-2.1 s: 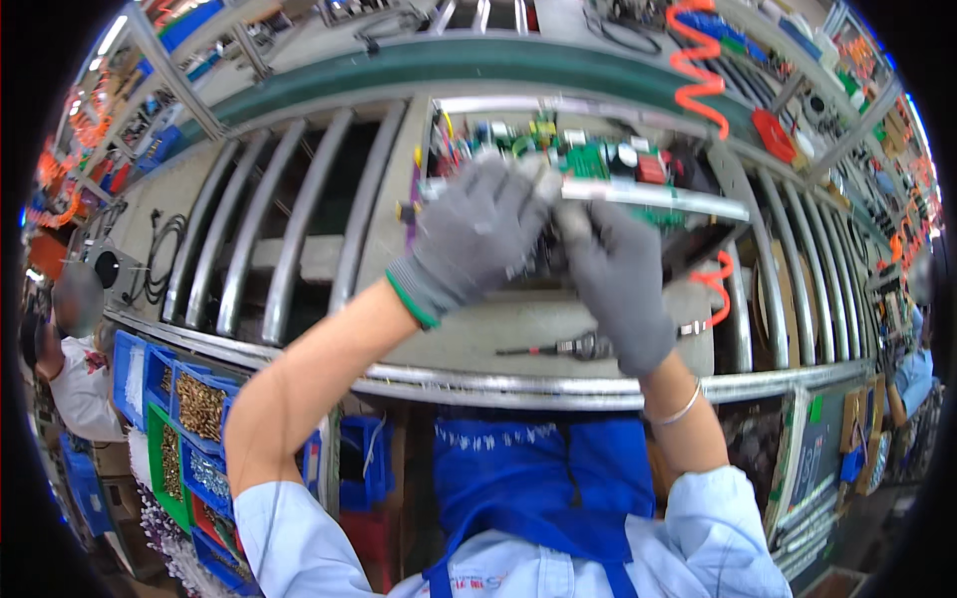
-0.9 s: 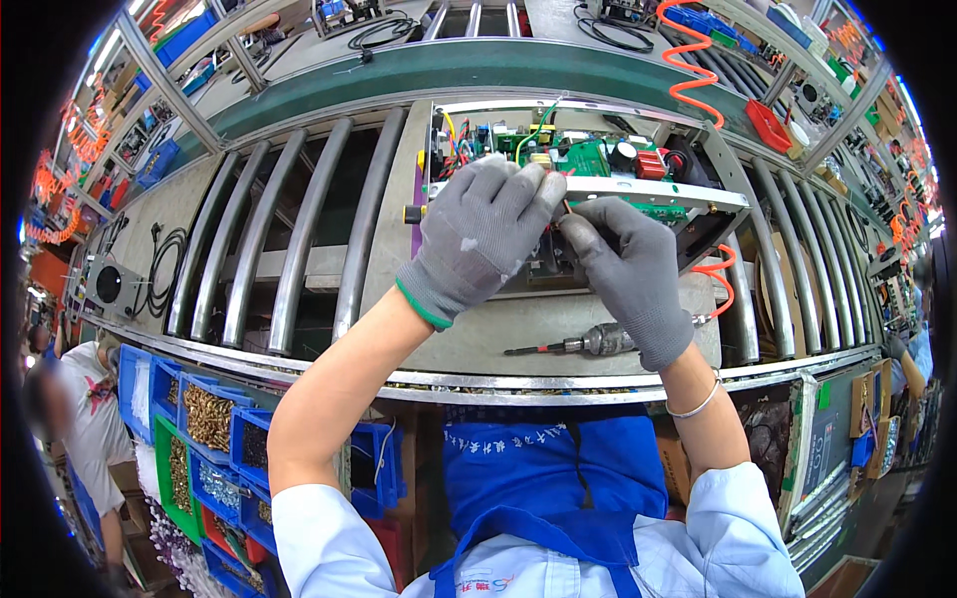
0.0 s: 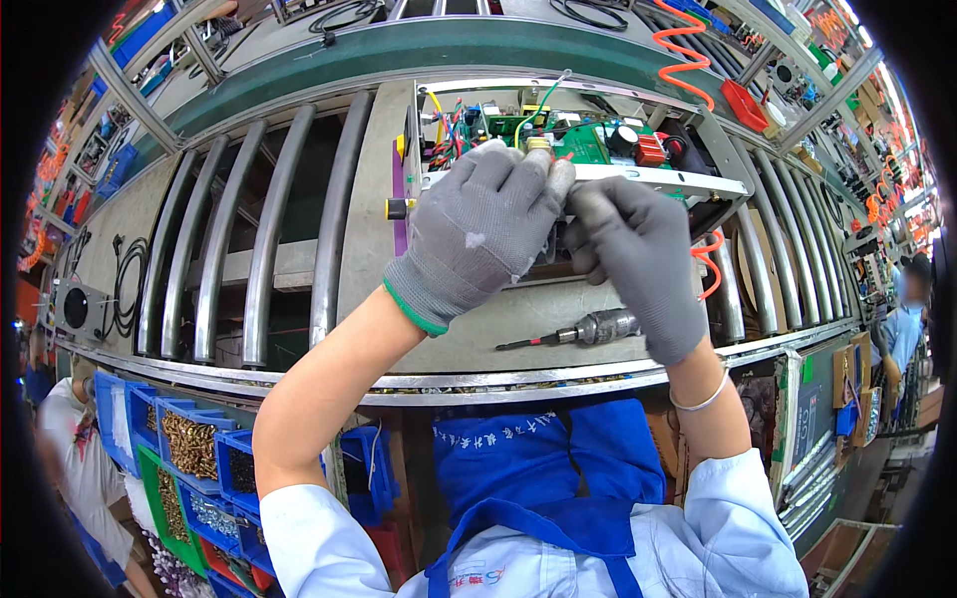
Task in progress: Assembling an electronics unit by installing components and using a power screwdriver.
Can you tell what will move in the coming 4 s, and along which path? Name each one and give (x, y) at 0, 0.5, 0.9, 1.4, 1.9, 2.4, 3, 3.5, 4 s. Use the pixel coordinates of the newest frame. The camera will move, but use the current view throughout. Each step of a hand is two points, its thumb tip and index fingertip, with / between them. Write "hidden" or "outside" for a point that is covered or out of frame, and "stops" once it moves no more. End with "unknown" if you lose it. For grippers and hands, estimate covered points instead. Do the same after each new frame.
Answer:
open electronics unit chassis: (576, 179) (562, 176) (558, 159) (560, 159) (562, 159) (559, 162) (551, 162) stops
left hand: (527, 225)/(567, 165) (516, 124)/(547, 89) (501, 91)/(529, 49) (500, 94)/(521, 39) (489, 91)/(523, 44) (492, 90)/(519, 44) (491, 84)/(513, 44) stops
right hand: (576, 189)/(567, 207) (589, 91)/(587, 122) (565, 61)/(559, 52) (563, 45)/(560, 39) (548, 57)/(557, 54) (534, 51)/(561, 66) (517, 38)/(551, 61) (521, 56)/(551, 71) (519, 56)/(534, 56)

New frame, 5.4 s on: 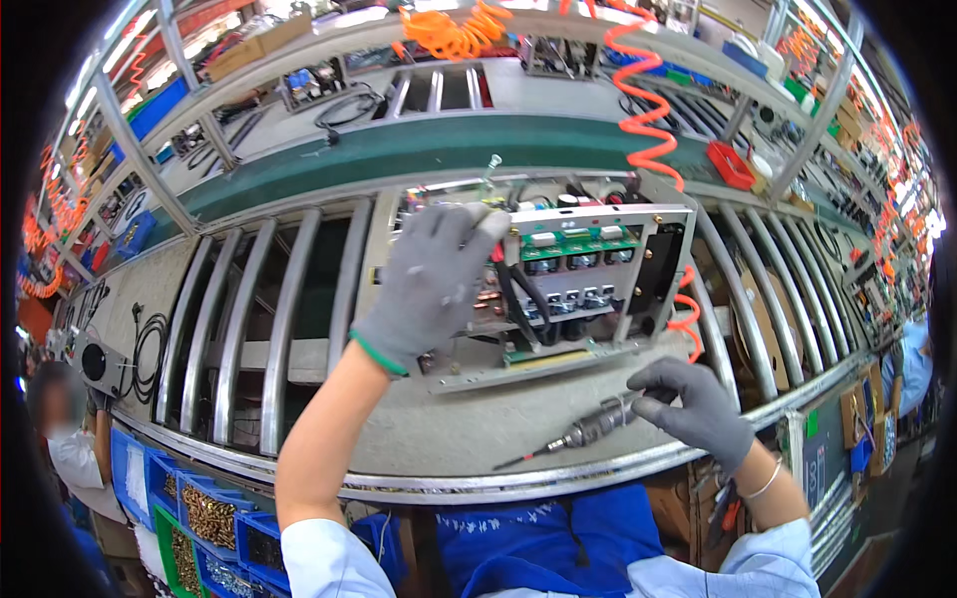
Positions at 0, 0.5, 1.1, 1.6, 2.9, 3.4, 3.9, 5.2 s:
open electronics unit chassis: (538, 281) (531, 302) stops
pneumatic screwdriver with orange hose: (603, 423) (617, 414) (673, 428) (666, 400) (767, 476) (855, 421) (863, 285) (783, 138)
left hand: (468, 267)/(504, 217) (593, 443)/(601, 399) (644, 488)/(651, 435) (296, 554)/(284, 547) (584, 433)/(605, 435) (687, 382)/(664, 348) (658, 318)/(645, 293) (677, 303)/(690, 265)
right hand: (640, 399)/(635, 384) (679, 408)/(668, 395) (641, 449)/(632, 433) (619, 431)/(627, 399) (775, 484)/(792, 448) (874, 423)/(895, 371) (858, 269)/(858, 219) (780, 127)/(760, 132)

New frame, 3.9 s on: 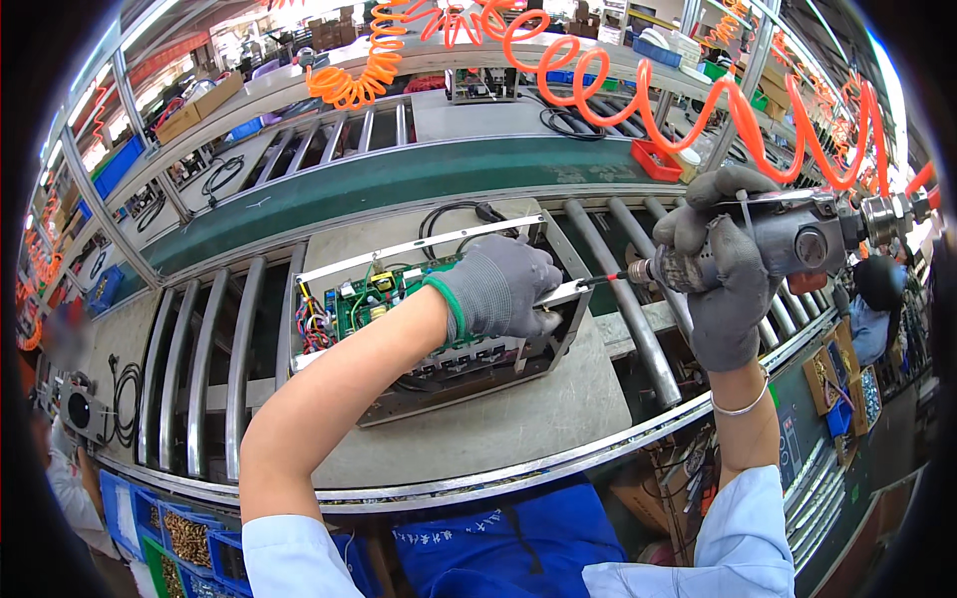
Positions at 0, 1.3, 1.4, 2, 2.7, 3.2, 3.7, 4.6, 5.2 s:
pneumatic screwdriver with orange hose: (755, 244) (636, 118) (636, 118) (675, 153) (650, 489) (654, 482) (680, 477) (721, 438) (449, 360)
left hand: (545, 320)/(530, 298) (561, 303)/(576, 265) (559, 294)/(567, 251) (470, 459)/(477, 444) (435, 439)/(463, 450) (440, 439)/(473, 451) (473, 422)/(498, 433) (384, 280)/(380, 268) (327, 364)/(339, 380)
right hand: (722, 225)/(714, 172) (609, 107)/(596, 119) (601, 102)/(591, 114) (677, 105)/(620, 100) (646, 501)/(664, 464) (645, 498)/(671, 442) (684, 481)/(695, 462) (767, 449)/(768, 426) (404, 358)/(393, 239)

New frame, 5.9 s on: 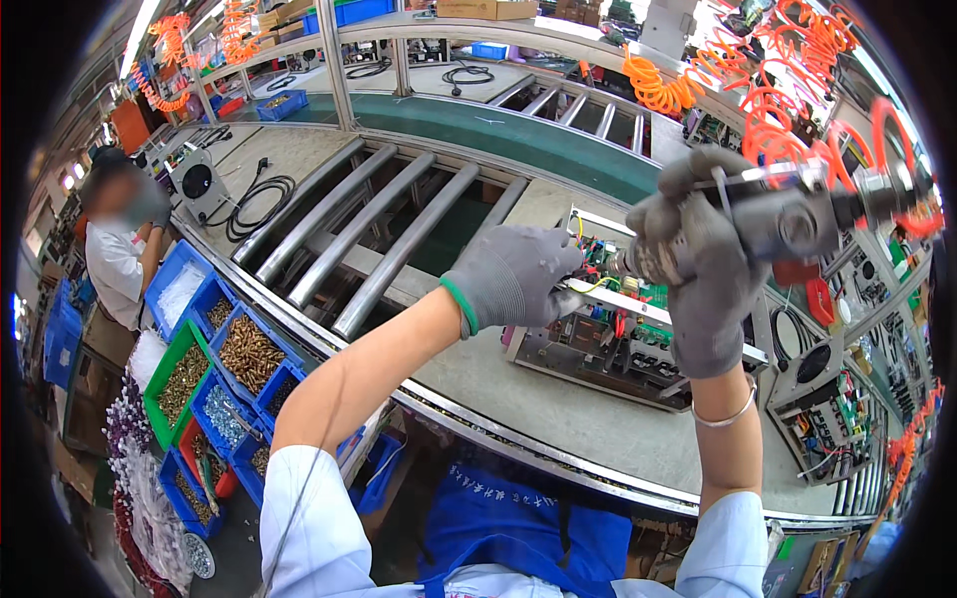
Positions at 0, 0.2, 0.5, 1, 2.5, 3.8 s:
pneumatic screwdriver with orange hose: (740, 227) (708, 158) (680, 126) (627, 115) (691, 521) (718, 504)
left hand: (565, 296)/(562, 266) (577, 301)/(565, 274) (587, 298)/(575, 273) (589, 284)/(573, 284) (217, 402)/(214, 400) (554, 296)/(556, 283)
right hand: (695, 201)/(687, 148) (671, 137)/(654, 114) (637, 107)/(618, 110) (584, 97)/(577, 104) (698, 549)/(670, 497) (725, 522)/(701, 491)

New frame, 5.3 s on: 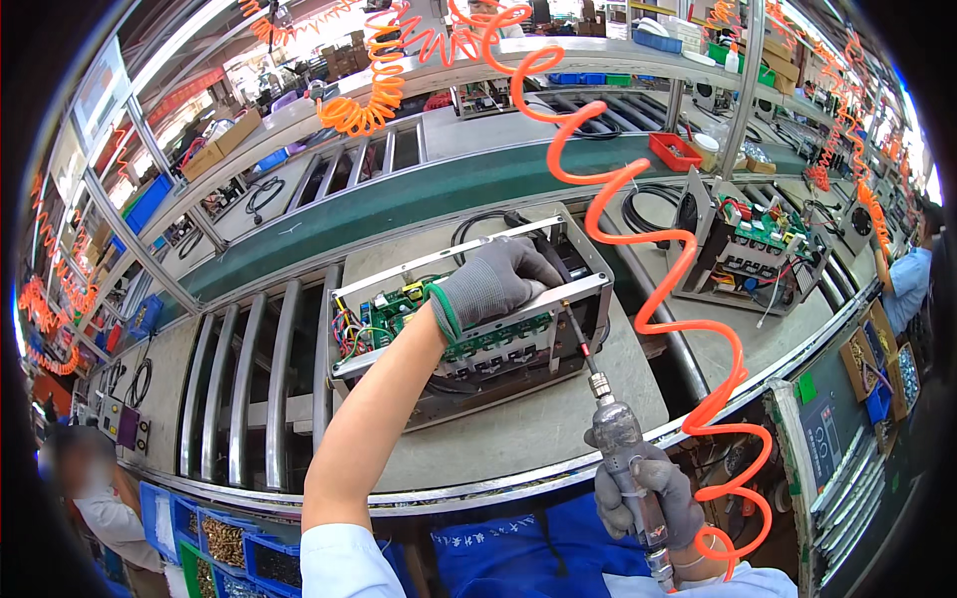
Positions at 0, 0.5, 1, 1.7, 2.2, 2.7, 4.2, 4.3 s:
pneumatic screwdriver with orange hose: (625, 460) (641, 452) (651, 432) (644, 424) (657, 439) (644, 455) (640, 477) (619, 477)
small metal socket wrench: hidden hidden hidden hidden (235, 561) (510, 241) (245, 415) (248, 529)
left hand: (539, 295)/(556, 286) (535, 292)/(553, 286) (517, 244)/(522, 225) (257, 580)/(263, 597) (242, 557)/(251, 556) (528, 268)/(539, 263) (299, 438)/(295, 423) (253, 522)/(257, 521)
right hand: (642, 466)/(591, 445) (658, 449)/(604, 440) (696, 424)/(615, 414) (666, 420)/(664, 438) (682, 428)/(613, 429) (678, 435)/(599, 433) (659, 472)/(601, 447) (635, 475)/(579, 450)

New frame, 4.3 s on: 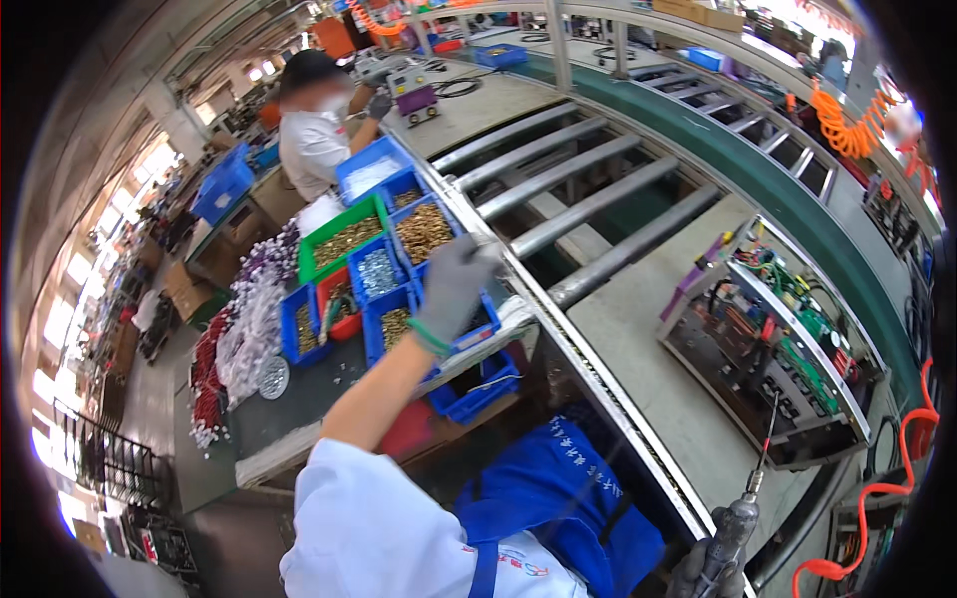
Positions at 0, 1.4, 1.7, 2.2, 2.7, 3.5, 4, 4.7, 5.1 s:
open electronics unit chassis: (775, 347) (775, 347) (775, 347) (775, 347) (775, 347) (775, 347) (753, 323) (668, 239) (598, 179)
pneumatic screwdriver with orange hose: (727, 550) (701, 490) (705, 487) (702, 481) (700, 471) (696, 468) outside hidden hidden
grey pallet board: (680, 396) (680, 396) (680, 396) (680, 396) (680, 396) (680, 396) (682, 390) (663, 366) (630, 271)
left hand: (501, 252)/(500, 255) (786, 290)/(793, 291) (781, 299)/(793, 304) (779, 312)/(792, 318) (778, 302)/(788, 318) (774, 300)/(789, 319) (717, 248)/(741, 266) (784, 300)/(800, 275) (660, 183)/(676, 166)
right hand: (740, 561)/(735, 504) (677, 487)/(718, 461) (703, 492)/(700, 459) (723, 497)/(695, 435) (720, 489)/(692, 428) (716, 477)/(693, 422) outside/(751, 570) (819, 580)/(817, 573) (819, 574)/(813, 574)

